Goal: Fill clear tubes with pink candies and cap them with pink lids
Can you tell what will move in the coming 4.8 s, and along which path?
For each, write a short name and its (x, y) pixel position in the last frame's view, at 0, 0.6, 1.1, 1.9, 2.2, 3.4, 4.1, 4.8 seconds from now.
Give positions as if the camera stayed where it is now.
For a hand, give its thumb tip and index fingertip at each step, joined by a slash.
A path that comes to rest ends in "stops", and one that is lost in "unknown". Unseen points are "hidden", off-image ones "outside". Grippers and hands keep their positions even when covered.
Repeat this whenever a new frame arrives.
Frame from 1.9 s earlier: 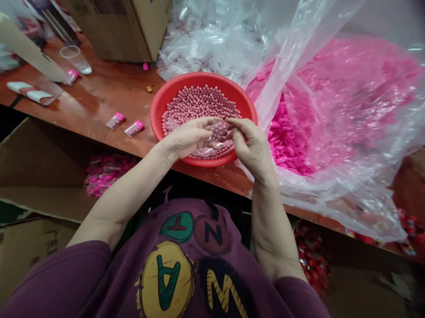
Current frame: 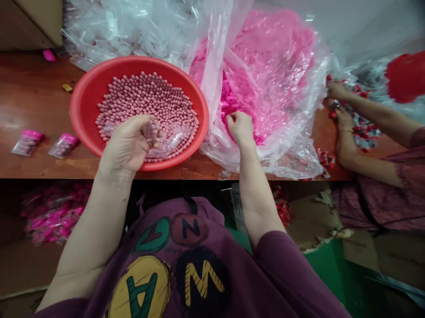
clear candy tube: (152, 132) (152, 129) (150, 125) (145, 121) (147, 128) (157, 130) (116, 132) (78, 133)
pink plastic lid: hidden hidden (189, 110) (146, 112) (148, 118) (156, 118) (112, 122) (71, 125)
left hand: (151, 117)/(151, 122) (150, 113)/(150, 115) (156, 121)/(153, 115) (157, 118)/(157, 116) (158, 121)/(158, 118) (161, 114)/(163, 116) (77, 100)/(71, 96) (159, 110)/(158, 109)
right hand: (228, 117)/(225, 118) (228, 108)/(229, 106) (191, 98)/(193, 98) (154, 112)/(152, 112) (158, 123)/(150, 121) (152, 135)/(156, 107) (170, 126)/(169, 124) (200, 96)/(203, 97)

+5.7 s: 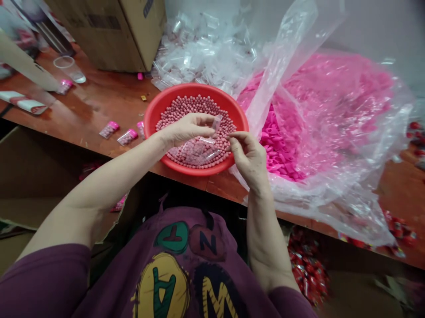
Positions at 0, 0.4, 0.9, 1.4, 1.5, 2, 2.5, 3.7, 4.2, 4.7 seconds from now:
clear candy tube: (216, 125) (220, 122) (220, 121) (220, 122) (220, 123) (219, 124) (209, 142) (200, 136) hidden hidden
pink plastic lid: hidden hidden hidden hidden hidden hidden hidden (272, 164) (260, 153) (239, 134)
left hand: (217, 135)/(220, 129) (223, 129)/(221, 119) (221, 124)/(220, 120) unknown
right hand: (231, 138)/(228, 134) (220, 126)/(218, 125) (220, 126)/(218, 127) (267, 159)/(265, 151) (261, 160)/(260, 149) (266, 156)/(265, 151) (208, 149)/(206, 136) (270, 163)/(264, 158) unknown

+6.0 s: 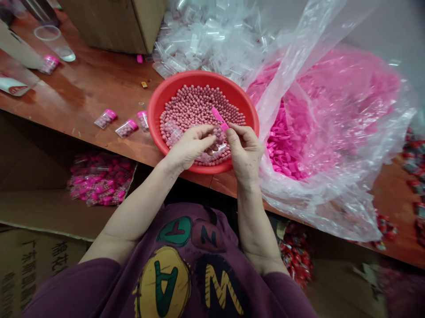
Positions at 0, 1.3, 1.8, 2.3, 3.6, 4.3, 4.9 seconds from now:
clear candy tube: (218, 137) hidden hidden (216, 140) hidden (124, 99) (124, 99)
pink plastic lid: (221, 121) (235, 132) (216, 113) (218, 126) hidden (125, 92) (125, 92)
right hand: (227, 129)/(226, 126) (237, 124)/(236, 108) unknown

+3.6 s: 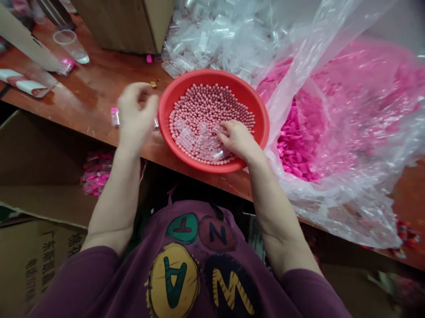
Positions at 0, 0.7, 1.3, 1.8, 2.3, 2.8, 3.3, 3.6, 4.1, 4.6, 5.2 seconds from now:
clear candy tube: hidden hidden (262, 133) (230, 136) (219, 139) (221, 136) (217, 137) (221, 134) (216, 131) (214, 137) (220, 136)
pink plastic lid: hidden hidden hidden hidden (227, 129) (235, 127) (232, 126) (230, 119) (222, 122) (219, 130) (224, 129)
right hand: (218, 134)/(217, 130) (287, 139)/(286, 131) (283, 155)/(276, 146) (287, 134)/(296, 137) (230, 128)/(228, 127) (239, 129)/(235, 127) (234, 128)/(229, 128) (235, 121)/(231, 118) (227, 126)/(219, 123) (225, 134)/(216, 137) (235, 122)/(237, 115)

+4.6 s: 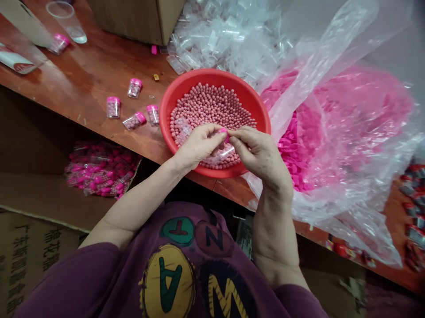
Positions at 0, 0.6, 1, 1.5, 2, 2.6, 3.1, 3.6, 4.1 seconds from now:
clear candy tube: (220, 140) (224, 139) (220, 136) (220, 140) (110, 90) (114, 112) stops
pink plastic lid: (223, 133) (227, 132) (224, 126) (224, 131) (112, 83) (120, 97) (124, 105) stops
left hand: (226, 131)/(227, 135) (232, 135)/(232, 131) (226, 130)/(224, 125) (231, 129)/(230, 126) (108, 77)/(104, 68) (158, 86)/(157, 81) (210, 127)/(217, 126) (230, 131)/(234, 127) (222, 129)/(227, 129)
right hand: (230, 137)/(219, 140) (239, 126)/(242, 119) (210, 146)/(223, 120) (209, 144)/(220, 124) (234, 129)/(231, 126) (224, 135)/(218, 133) (216, 135)/(219, 123) (229, 123)/(232, 114) (226, 125)/(229, 115)

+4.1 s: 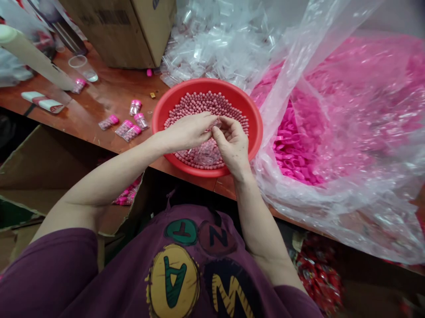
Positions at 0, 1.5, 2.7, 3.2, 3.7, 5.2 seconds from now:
clear candy tube: (218, 125) (211, 140) (202, 134) (208, 144) (207, 140) (215, 139)
pink plastic lid: hidden hidden hidden hidden (296, 159) (219, 132)
left hand: (209, 131)/(216, 131) (208, 142)/(215, 138) (203, 134)/(205, 128) (210, 121)/(208, 133) (209, 120)/(209, 131) (221, 138)/(220, 134)
right hand: (210, 127)/(214, 118) (222, 142)/(209, 131) (216, 138)/(219, 134) (297, 157)/(291, 156) (286, 154)/(283, 156) (226, 132)/(221, 129)

